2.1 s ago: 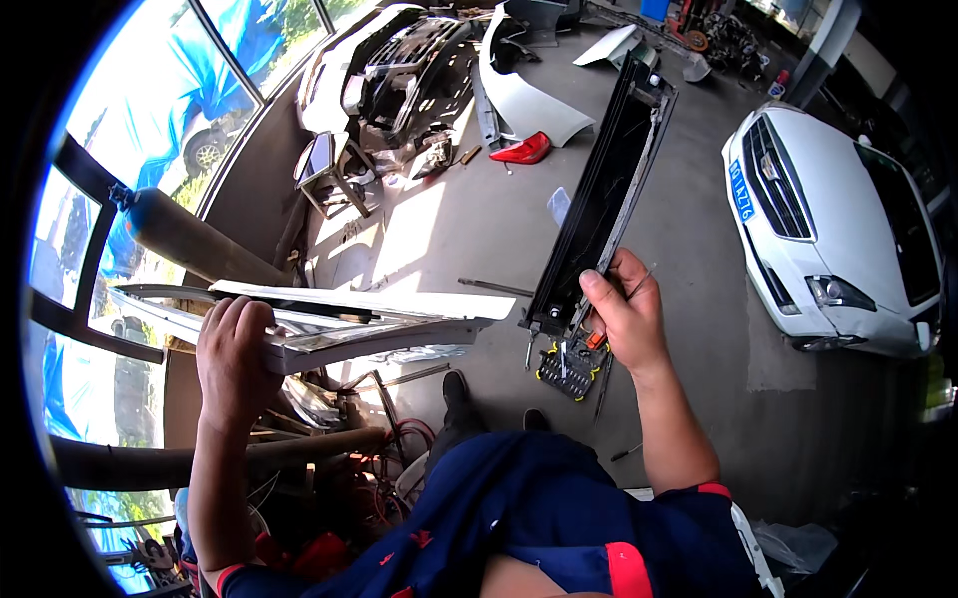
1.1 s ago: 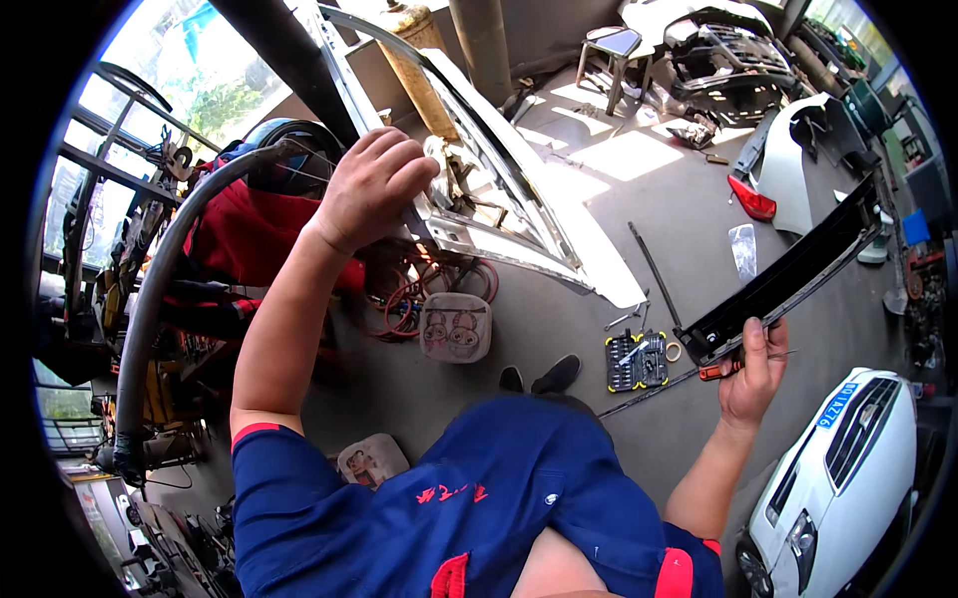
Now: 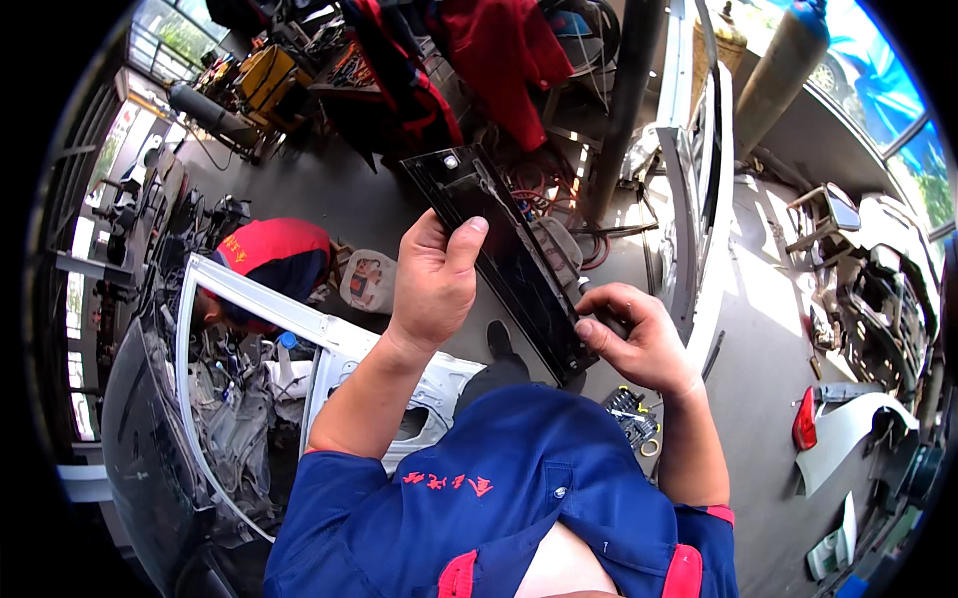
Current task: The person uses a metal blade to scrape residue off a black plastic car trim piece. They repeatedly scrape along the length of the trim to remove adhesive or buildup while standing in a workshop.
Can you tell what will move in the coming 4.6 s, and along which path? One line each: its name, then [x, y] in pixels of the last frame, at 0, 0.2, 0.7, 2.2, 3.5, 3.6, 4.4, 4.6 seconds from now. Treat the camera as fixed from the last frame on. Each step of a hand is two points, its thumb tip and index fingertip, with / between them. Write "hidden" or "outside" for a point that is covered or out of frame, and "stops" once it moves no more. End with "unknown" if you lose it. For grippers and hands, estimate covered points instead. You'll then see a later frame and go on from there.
black plastic car trim piece: [506, 262] [472, 273] [404, 268] [311, 237] [271, 150] [272, 147] [279, 123] [278, 111]
red-handled putty knife: [578, 284] [551, 220] [445, 186] [315, 192] [276, 126] [277, 123] [289, 104] [288, 95]
left hand: [479, 221]/[495, 207] [450, 248]/[457, 250] [379, 245]/[392, 225] [308, 241]/[307, 222] [270, 150]/[274, 144] [271, 146]/[276, 141] [279, 124]/[276, 116] [278, 113]/[272, 103]
right hand: [580, 330]/[585, 312] [548, 274]/[553, 257] [472, 247]/[463, 220] [307, 228]/[311, 226] [277, 142]/[278, 139] [279, 139]/[280, 137] [284, 123]/[283, 122] [282, 113]/[283, 114]

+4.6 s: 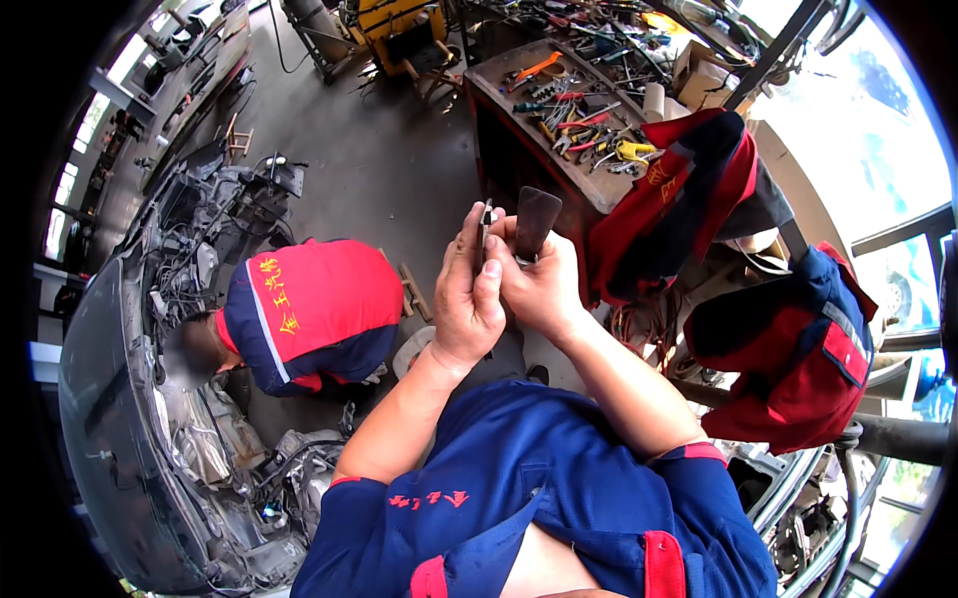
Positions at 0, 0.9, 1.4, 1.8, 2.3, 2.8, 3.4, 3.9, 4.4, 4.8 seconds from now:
black plastic car trim piece: [485, 236] [345, 94] [330, 83] [333, 45] [358, 15] outside outside outside outside [415, 16]
red-handled putty knife: [533, 232] [421, 61] [559, 94] [568, 86] stops
thin metal utility blade: hidden hidden [517, 72] [517, 72] [517, 72] [525, 82] outside outside outside outside
left hand: [493, 258]/[479, 204] [324, 68]/[350, 67] [324, 64]/[330, 65] [330, 26]/[335, 25] [354, 1]/outside outside outside outside outside outside/[465, 8]
right hand: [490, 241]/[488, 239] [414, 84]/[416, 94] [545, 104]/[555, 115] [556, 106]/[580, 109] [527, 105]/[534, 119] [532, 120]/[537, 132] [472, 9]/[471, 6] outside outside outside

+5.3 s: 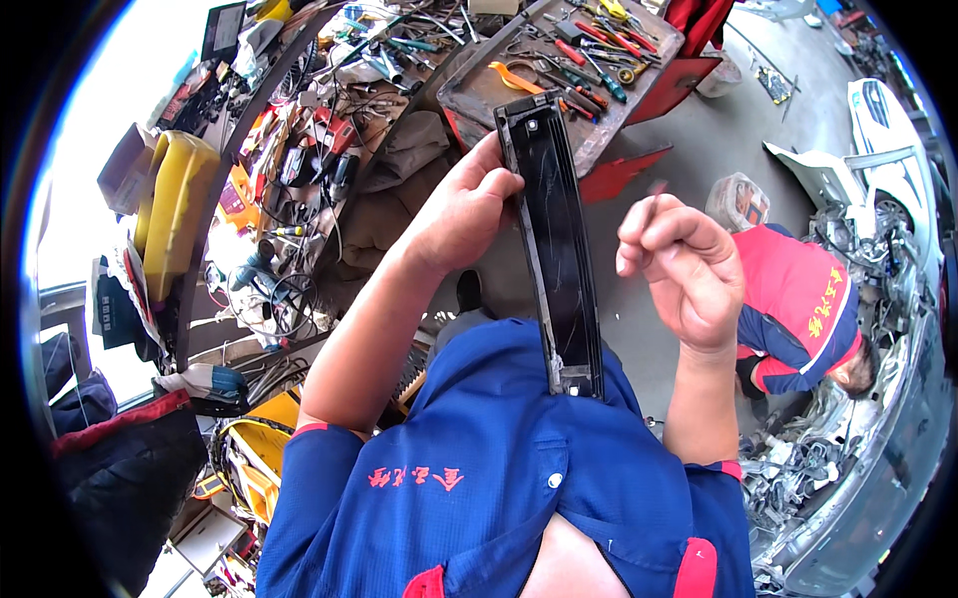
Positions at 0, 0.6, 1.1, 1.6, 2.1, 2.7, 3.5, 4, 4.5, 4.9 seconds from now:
black plastic car trim piece: [554, 247] [516, 247] [520, 248] [524, 250] [524, 254] [529, 246] [530, 245] [528, 241] [535, 251] [534, 251]
thin metal utility blade: [653, 202] [430, 162] [413, 146] [439, 171] [454, 198] [471, 234] [452, 180] [437, 172] [452, 194] [472, 229]
left hand: [515, 175]/[531, 126] [478, 183]/[510, 153] [480, 138]/[513, 147] [489, 143]/[530, 156] [491, 145]/[531, 159] [490, 148]/[523, 166] [491, 138]/[520, 175] [491, 134]/[518, 174] [496, 145]/[531, 178] [496, 147]/[530, 181]
right hand: [663, 247]/[652, 241] [505, 196]/[509, 168] [503, 183]/[508, 158] [515, 218]/[511, 186] [523, 249]/[511, 214] [538, 277]/[528, 240] [526, 222]/[524, 192] [522, 216]/[518, 187] [531, 243]/[518, 209] [540, 276]/[522, 237]

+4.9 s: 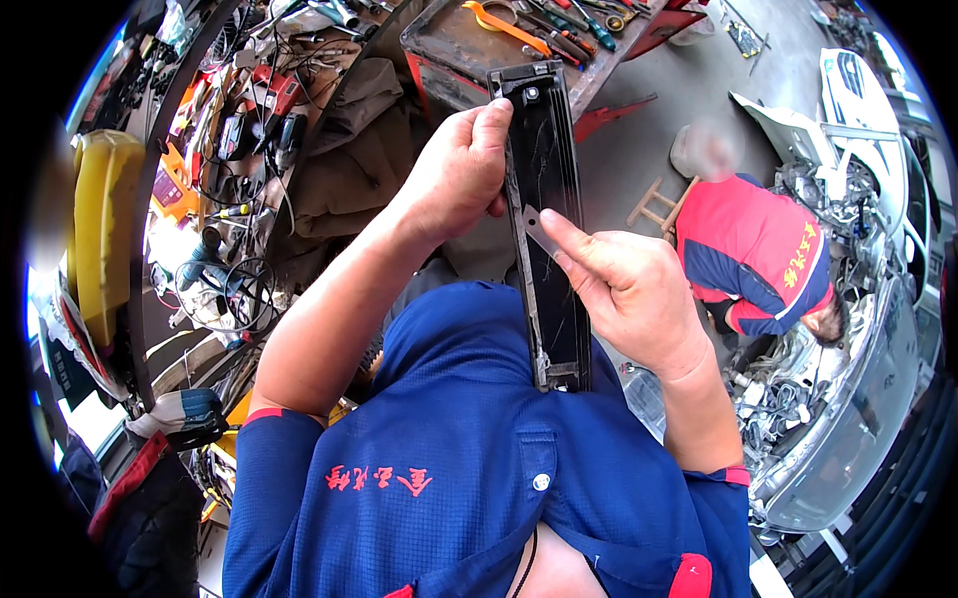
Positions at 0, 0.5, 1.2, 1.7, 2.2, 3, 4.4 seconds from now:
thin metal utility blade: [540, 233] [546, 278] [561, 326] [549, 178] [536, 190] [554, 214] [533, 201]
left hand: [502, 101]/[540, 143] [499, 97]/[538, 147] [500, 96]/[537, 143] [503, 83]/[527, 136] [498, 88]/[535, 138] [503, 79]/[538, 131] [508, 88]/[538, 132]
right hand: [568, 259]/[547, 215] [576, 308]/[552, 261] [594, 346]/[563, 307] [568, 202]/[564, 160] [557, 217]/[544, 178] [578, 242]/[564, 202] [562, 231]/[542, 189]

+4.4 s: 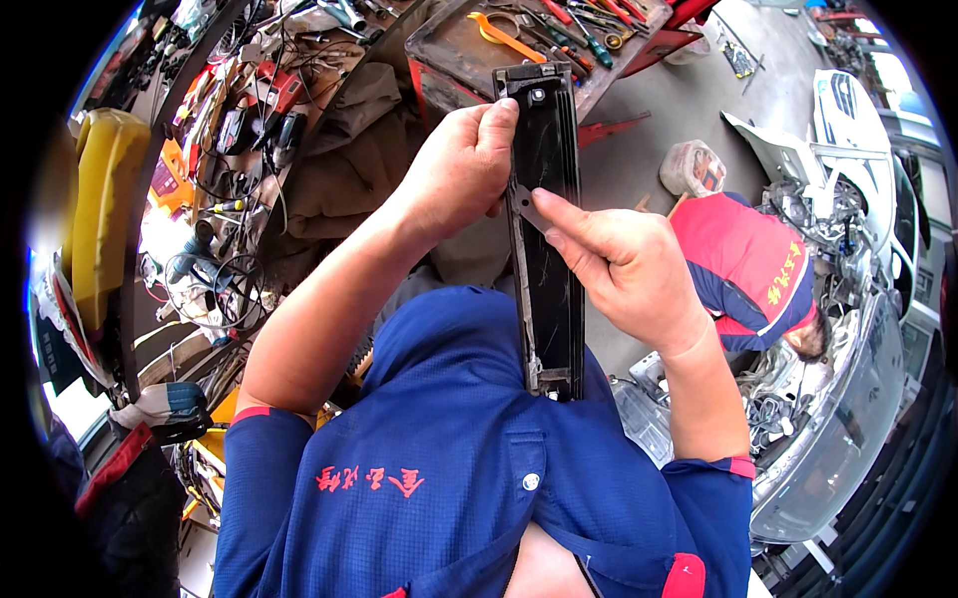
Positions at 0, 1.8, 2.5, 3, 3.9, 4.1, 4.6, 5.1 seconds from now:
black plastic car trim piece: [546, 235] [546, 223] [537, 204] [513, 200] [514, 208] stops
thin metal utility blade: [530, 209] [536, 210] [628, 174] [697, 210] [694, 231] [692, 233] [688, 237] [687, 242]
left hand: [511, 100]/[536, 145] [506, 91]/[535, 145] [492, 89]/[518, 116] [443, 84]/[485, 105] [447, 94]/[484, 113] stops
right hand: [556, 239]/[539, 198] [561, 233]/[545, 198] [637, 197]/[626, 171] [663, 228]/[662, 204] [643, 252]/[639, 235] [640, 255]/[639, 240] [634, 261]/[633, 250] [631, 263]/[625, 247]

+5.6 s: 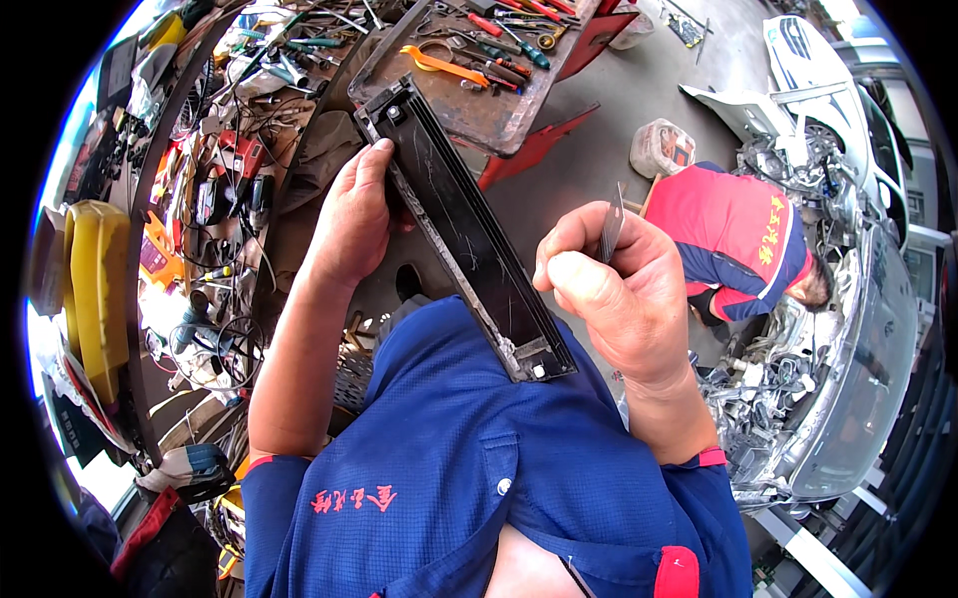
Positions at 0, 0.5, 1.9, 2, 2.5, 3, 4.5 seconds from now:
black plastic car trim piece: [465, 232] [483, 227] [495, 221] [497, 218] [506, 204] [486, 207] [476, 204]
thin metal utility blade: [612, 224] [603, 192] [556, 208] [554, 206] [594, 191] [567, 194] hidden
left hand: [381, 139]/[419, 150] [394, 127]/[433, 147] [455, 193]/[438, 194] [463, 187]/[446, 186] [348, 157]/[347, 190] [435, 182]/[433, 153] [389, 109]/[402, 131]
right hand: [560, 258]/[551, 249] [543, 227]/[561, 215] [501, 218]/[510, 194] [502, 214]/[511, 190] [534, 195]/[532, 170] [512, 188]/[509, 166] [507, 203]/[504, 181]

